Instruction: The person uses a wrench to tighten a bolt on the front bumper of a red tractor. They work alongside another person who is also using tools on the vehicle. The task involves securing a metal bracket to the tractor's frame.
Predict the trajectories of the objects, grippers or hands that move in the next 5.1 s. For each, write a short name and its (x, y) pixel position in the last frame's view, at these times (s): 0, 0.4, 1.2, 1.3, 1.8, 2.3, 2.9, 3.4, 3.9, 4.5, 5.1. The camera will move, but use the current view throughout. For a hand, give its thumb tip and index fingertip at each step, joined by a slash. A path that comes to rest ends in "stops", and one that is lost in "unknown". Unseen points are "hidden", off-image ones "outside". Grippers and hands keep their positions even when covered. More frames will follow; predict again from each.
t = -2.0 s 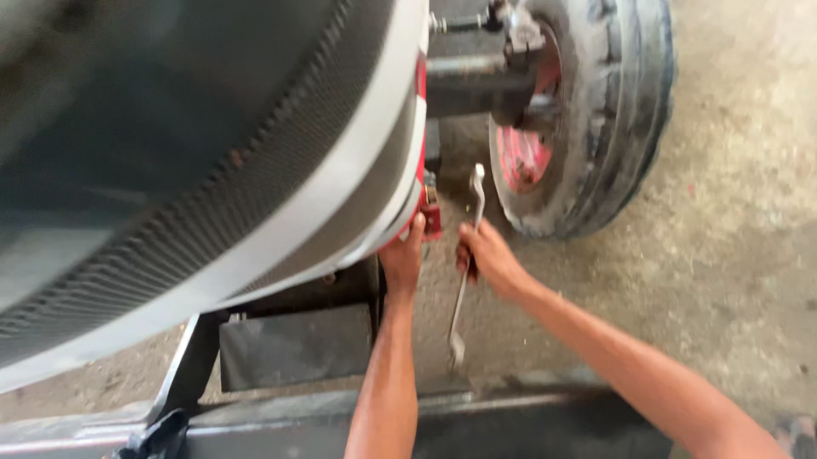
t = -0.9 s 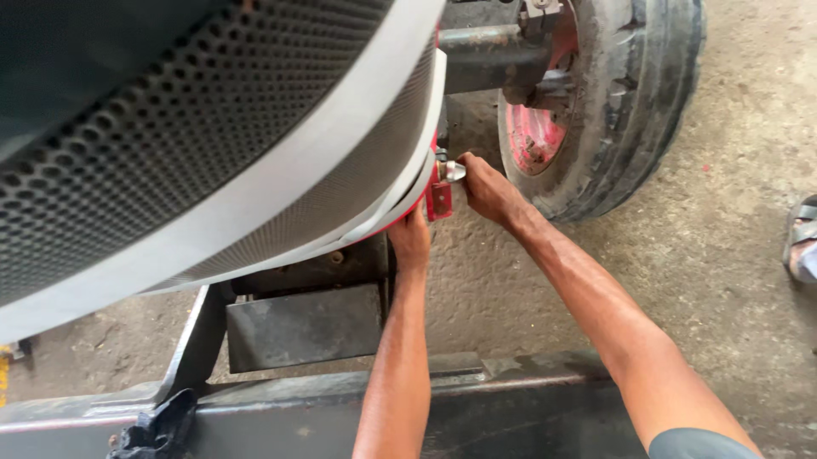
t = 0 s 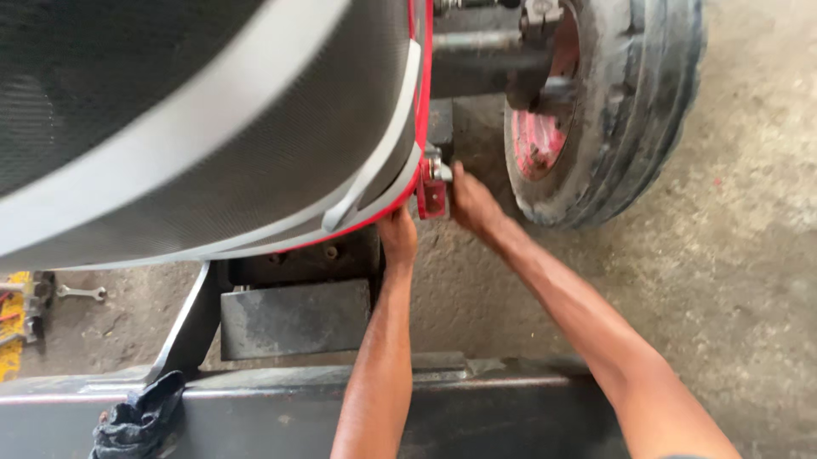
long ring spanner with yellow band: (449, 179) (465, 267) (455, 218) (459, 252) (470, 241) (451, 208) (459, 266) (452, 200) (448, 195) (454, 271) (449, 218)
left hand: (403, 192)/(400, 181) (398, 192)/(391, 178) (396, 200)/(390, 191) (395, 200)/(396, 192) (399, 199)/(382, 188) (403, 196)/(394, 188) (395, 197)/(387, 186) (399, 198)/(389, 186) (395, 203)/(388, 192) (393, 195)/(384, 182) (391, 196)/(383, 186)
right hand: (450, 194)/(453, 170) (448, 213)/(450, 222) (445, 211)/(454, 193) (449, 226)/(452, 222) (463, 229)/(464, 224) (447, 205)/(452, 195) (445, 226)/(443, 235) (449, 207)/(454, 195) (443, 204)/(444, 192) (449, 245)/(454, 271) (440, 226)/(447, 223)

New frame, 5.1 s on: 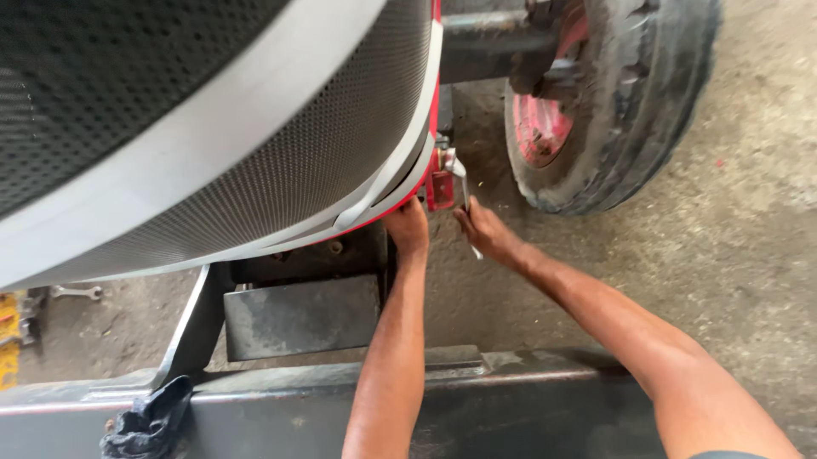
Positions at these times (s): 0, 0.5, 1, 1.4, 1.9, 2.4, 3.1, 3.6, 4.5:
long ring spanner with yellow band: (466, 208) (457, 177) (479, 250) (487, 258) (556, 112) (459, 87) (454, 88) (463, 134) (463, 229)
left hand: (408, 185)/(400, 175) (411, 185)/(400, 174) (405, 180)/(401, 168) (404, 180)/(397, 168) (411, 195)/(402, 183) (405, 207)/(396, 197) (405, 203)/(397, 194) (407, 192)/(392, 181) (396, 179)/(393, 168)
right hand: (457, 215)/(464, 213) (453, 183)/(453, 176) (461, 236)/(478, 256) (481, 305)/(482, 297) (540, 45)/(543, 63) outside (454, 51)/(446, 34) (447, 131)/(456, 140) (447, 223)/(454, 248)

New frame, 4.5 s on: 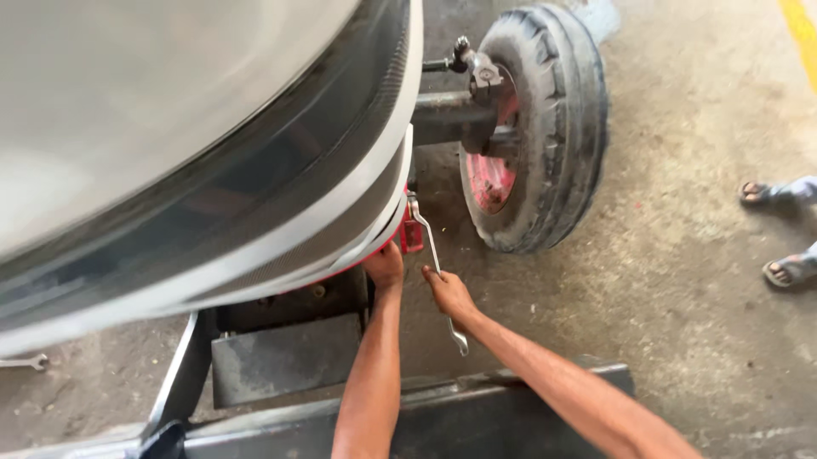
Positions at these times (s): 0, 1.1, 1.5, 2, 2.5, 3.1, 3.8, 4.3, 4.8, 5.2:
long ring spanner with yellow band: (438, 272) (499, 270) (496, 258) (496, 423) outside outside outside (128, 341) (140, 337) (135, 339)
shorter ring spanner with red band: hidden (418, 328) (419, 344) outside outside hidden outside outside outside outside
left hand: (384, 229)/(382, 220) (387, 239)/(382, 231) (383, 290)/(390, 288) outside outside outside outside (122, 283)/(141, 273) (139, 280)/(156, 272) (132, 280)/(148, 272)
right hand: (425, 266)/(430, 288) (491, 259)/(489, 277) (485, 256)/(482, 273) (481, 431)/(479, 433) outside outside (110, 402)/(127, 378) (180, 272)/(186, 266) (161, 272)/(172, 267) (161, 275)/(175, 271)

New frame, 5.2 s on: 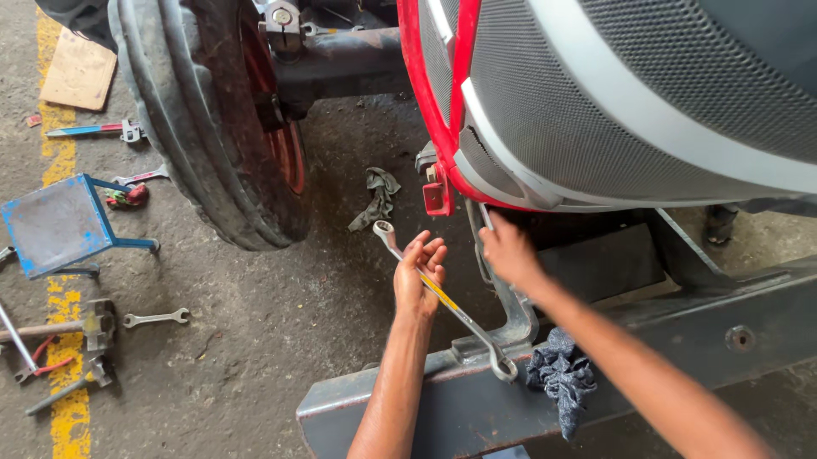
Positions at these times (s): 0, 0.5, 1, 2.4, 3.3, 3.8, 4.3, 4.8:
long ring spanner with yellow band: (446, 301) (443, 304) (437, 296) (433, 271) (436, 264) (438, 257) (431, 264) (444, 257)
left hand: (416, 243)/(424, 233) (394, 240)/(424, 236) (391, 233)/(416, 223) (427, 210)/(416, 178) (422, 195)/(426, 184) (444, 211)/(425, 180) (432, 207)/(438, 189) (438, 219)/(433, 193)
right hand: (481, 229)/(481, 224) (465, 243)/(482, 219) (448, 290)/(443, 286) (427, 288)/(424, 289) (447, 273)/(434, 287) (451, 265)/(447, 264) (464, 288)/(429, 283) (492, 272)/(484, 246)

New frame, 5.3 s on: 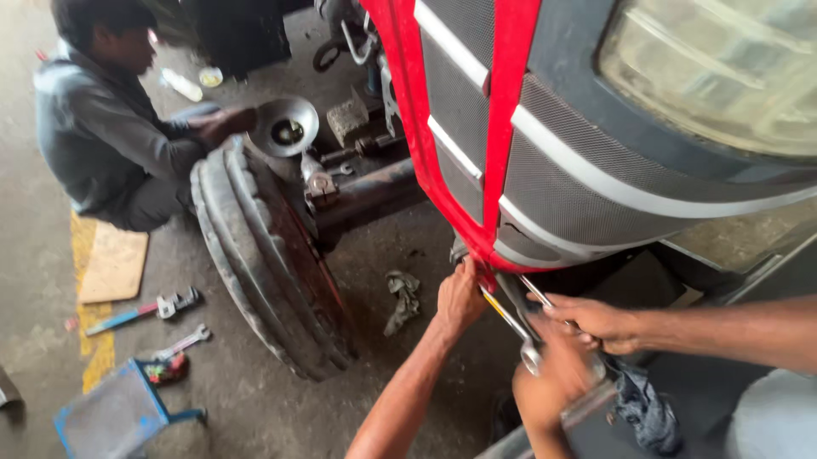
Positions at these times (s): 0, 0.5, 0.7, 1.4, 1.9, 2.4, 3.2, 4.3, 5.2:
long ring spanner with yellow band: (502, 311) (482, 254) (449, 212) (406, 204) (442, 239) (426, 323) (469, 277) (472, 271) (466, 285)
left hand: (486, 282)/(476, 265) (483, 260)/(476, 255) (479, 268)/(475, 263) (456, 276)/(460, 278) (435, 282)/(443, 284) (433, 262)/(441, 267) (466, 276)/(454, 257) (475, 284)/(460, 257) (470, 308)/(464, 299)
right hand: (549, 312)/(529, 302) (501, 200)/(480, 194) (423, 153)/(415, 142) (367, 140)/(374, 142) (408, 196)/(408, 190) (438, 366)/(445, 341) (456, 298)/(444, 290) (474, 290)/(461, 276) (443, 283)/(456, 298)

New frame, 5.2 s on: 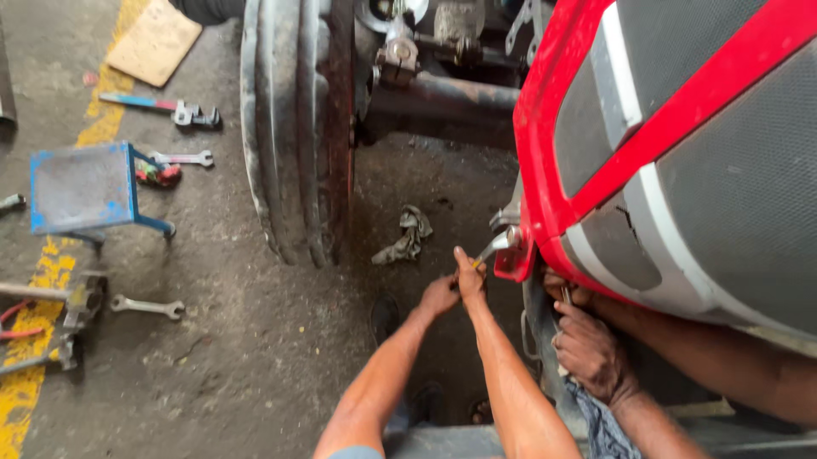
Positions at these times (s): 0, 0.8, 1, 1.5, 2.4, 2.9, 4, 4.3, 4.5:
long ring spanner with yellow band: (477, 264) (471, 266) (472, 263) (472, 272) (486, 287) (512, 325) (515, 305) stops
left hand: (467, 287)/(465, 275) (460, 286)/(456, 292) (457, 286)/(456, 291) (463, 305)/(453, 307) (490, 354)/(481, 363) (505, 405)/(490, 407) (514, 302)/(524, 353) (513, 301)/(528, 330) (518, 302)/(521, 327)
right hand: (457, 248)/(459, 270) (451, 253)/(454, 272) (452, 255)/(456, 274) (451, 264)/(460, 279) (473, 285)/(472, 306) (517, 332)/(511, 359) (569, 330)/(573, 323) stops

